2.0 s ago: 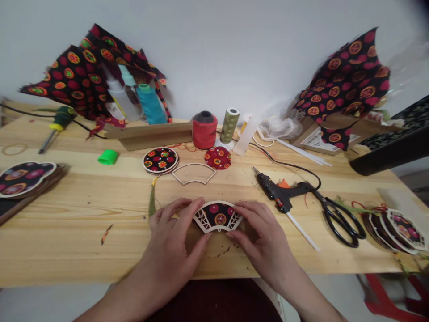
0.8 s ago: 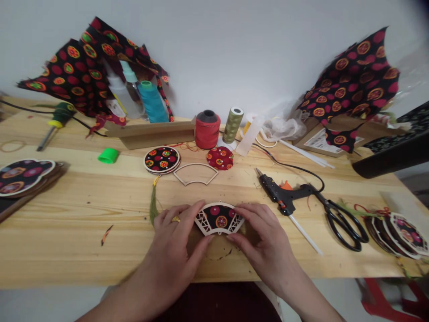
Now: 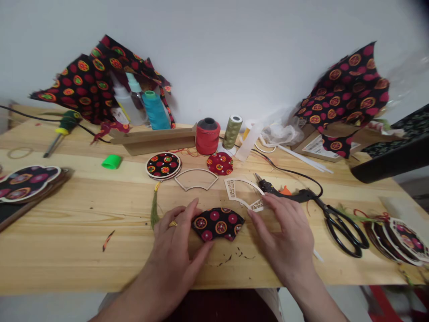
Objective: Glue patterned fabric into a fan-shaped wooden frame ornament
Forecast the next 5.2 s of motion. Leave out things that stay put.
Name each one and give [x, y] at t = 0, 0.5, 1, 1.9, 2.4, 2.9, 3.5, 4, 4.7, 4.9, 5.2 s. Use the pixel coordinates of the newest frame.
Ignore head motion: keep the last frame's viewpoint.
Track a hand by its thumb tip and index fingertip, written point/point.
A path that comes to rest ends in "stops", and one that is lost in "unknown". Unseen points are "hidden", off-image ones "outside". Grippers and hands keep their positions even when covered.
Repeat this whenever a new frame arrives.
fan-shaped wooden frame with lattice ends: [245, 194] [236, 196] stops
plain fan-shaped wooden frame: [196, 179] [196, 179] [198, 181] [215, 228] stops
left hand: [204, 233]/[199, 200] [187, 211]/[193, 196] [185, 190]/[187, 197] [181, 238]/[192, 227] [187, 229]/[190, 227] [194, 242]/[189, 220] [195, 241]/[192, 219] [194, 240]/[193, 218] [194, 242]/[190, 217] stops
right hand: [253, 210]/[260, 199] [244, 208]/[248, 200] [245, 205]/[244, 199] [244, 227]/[241, 228] [237, 233]/[234, 223] [232, 245]/[235, 218] [230, 242]/[234, 218] [227, 243]/[231, 220] stops

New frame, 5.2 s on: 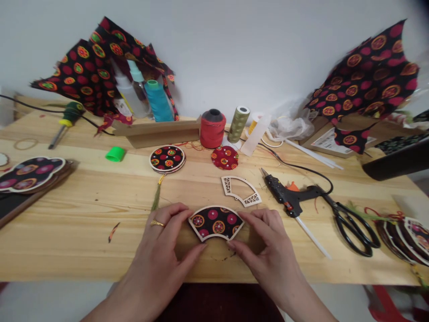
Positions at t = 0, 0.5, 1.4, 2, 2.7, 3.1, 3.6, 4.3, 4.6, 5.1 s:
left hand: [198, 235]/[193, 213] [198, 235]/[194, 213] [198, 233]/[195, 214] [198, 234]/[201, 211] [200, 236]/[201, 211] [200, 236]/[203, 212] [201, 235]/[201, 211] [202, 235]/[203, 212] stops

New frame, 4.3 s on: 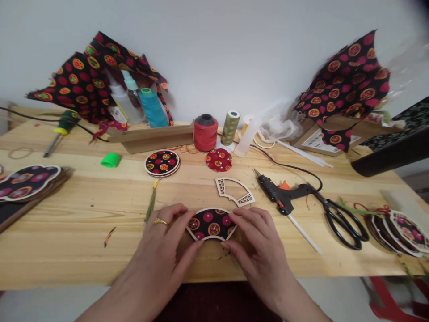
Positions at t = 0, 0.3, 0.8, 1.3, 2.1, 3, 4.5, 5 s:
left hand: [196, 236]/[197, 213] [198, 236]/[198, 211] [198, 237]/[199, 212] [200, 235]/[200, 214] [209, 230]/[212, 208] [213, 228]/[214, 210] [208, 227]/[215, 211] [209, 227]/[213, 210]
right hand: [228, 237]/[227, 217] [228, 237]/[225, 214] [227, 235]/[225, 213] [227, 234]/[224, 215] [226, 235]/[223, 217] [246, 232]/[235, 221] [225, 240]/[230, 218] [223, 246]/[231, 216]

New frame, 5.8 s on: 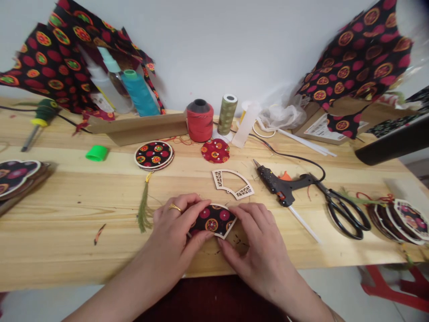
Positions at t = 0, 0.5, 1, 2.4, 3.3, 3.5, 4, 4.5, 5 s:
plain fan-shaped wooden frame: [213, 220] [214, 219] [214, 220] [209, 222] [204, 225] [204, 225] [205, 225] [206, 226] [209, 226]
fan-shaped black patterned fabric piece: [212, 220] [213, 219] [214, 220] [209, 222] [205, 224] [205, 224] [206, 224] stops
left hand: [207, 226]/[210, 205] [206, 225]/[212, 206] [207, 225]/[213, 208] [202, 226]/[208, 200] [191, 234]/[182, 197] [189, 234]/[182, 197] [189, 233]/[185, 193] [188, 232]/[186, 194] [187, 227]/[186, 191]
right hand: [225, 236]/[227, 210] [223, 234]/[226, 214] [223, 234]/[224, 215] [212, 238]/[206, 205] [214, 236]/[206, 205] [214, 236]/[207, 206] [214, 236]/[208, 204] [212, 238]/[211, 204] [233, 237]/[238, 204]

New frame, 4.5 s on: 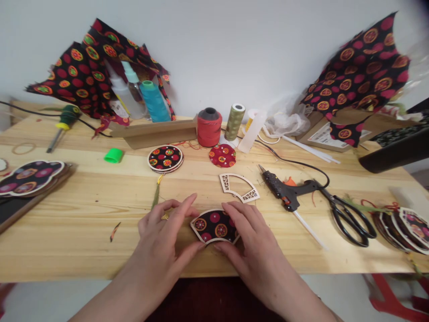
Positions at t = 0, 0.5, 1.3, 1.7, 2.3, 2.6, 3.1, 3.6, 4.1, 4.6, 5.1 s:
plain fan-shaped wooden frame: [215, 226] [218, 226] [219, 225] [219, 226] [220, 226] [220, 225] [222, 224] [226, 226] [224, 225] [204, 203] [197, 205]
fan-shaped black patterned fabric piece: [216, 225] [218, 225] [219, 225] [219, 225] [220, 225] [220, 224] [222, 224] [226, 227] [224, 226] [215, 218] [215, 224]
left hand: [197, 233]/[198, 195] [197, 227]/[197, 193] [205, 231]/[208, 198] [204, 232]/[208, 200] [205, 231]/[209, 199] [207, 232]/[211, 200] [212, 234]/[214, 201] [214, 226]/[229, 203] [215, 230]/[220, 191] [219, 225]/[214, 191] [217, 233]/[220, 200]
right hand: [221, 239]/[220, 206] [240, 239]/[245, 206] [235, 239]/[233, 212] [234, 238]/[233, 213] [233, 244]/[237, 207] [234, 238]/[237, 206] [236, 236]/[247, 205] [244, 239]/[238, 214] [230, 253]/[242, 209] [219, 254]/[239, 194] [229, 229]/[219, 203]

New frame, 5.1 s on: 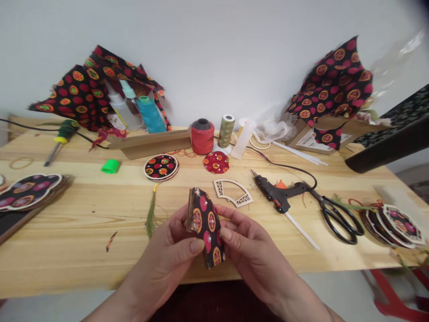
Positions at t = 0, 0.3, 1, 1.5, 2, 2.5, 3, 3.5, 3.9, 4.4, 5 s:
left hand: [209, 236]/[212, 205] [210, 248]/[213, 202] [195, 214]/[200, 209] [198, 229]/[197, 202] [194, 241]/[195, 211] [199, 235]/[199, 210] [198, 233]/[198, 210] [195, 236]/[198, 214] [196, 236]/[198, 214] [198, 236]/[197, 213] [198, 242]/[194, 212]
right hand: [220, 232]/[213, 208] [220, 242]/[216, 210] [228, 231]/[233, 200] [227, 234]/[228, 205] [223, 235]/[215, 222] [221, 246]/[223, 214] [222, 246]/[221, 216] [223, 248]/[223, 212] [226, 250]/[227, 209] [230, 245]/[232, 205] [230, 245]/[233, 206]

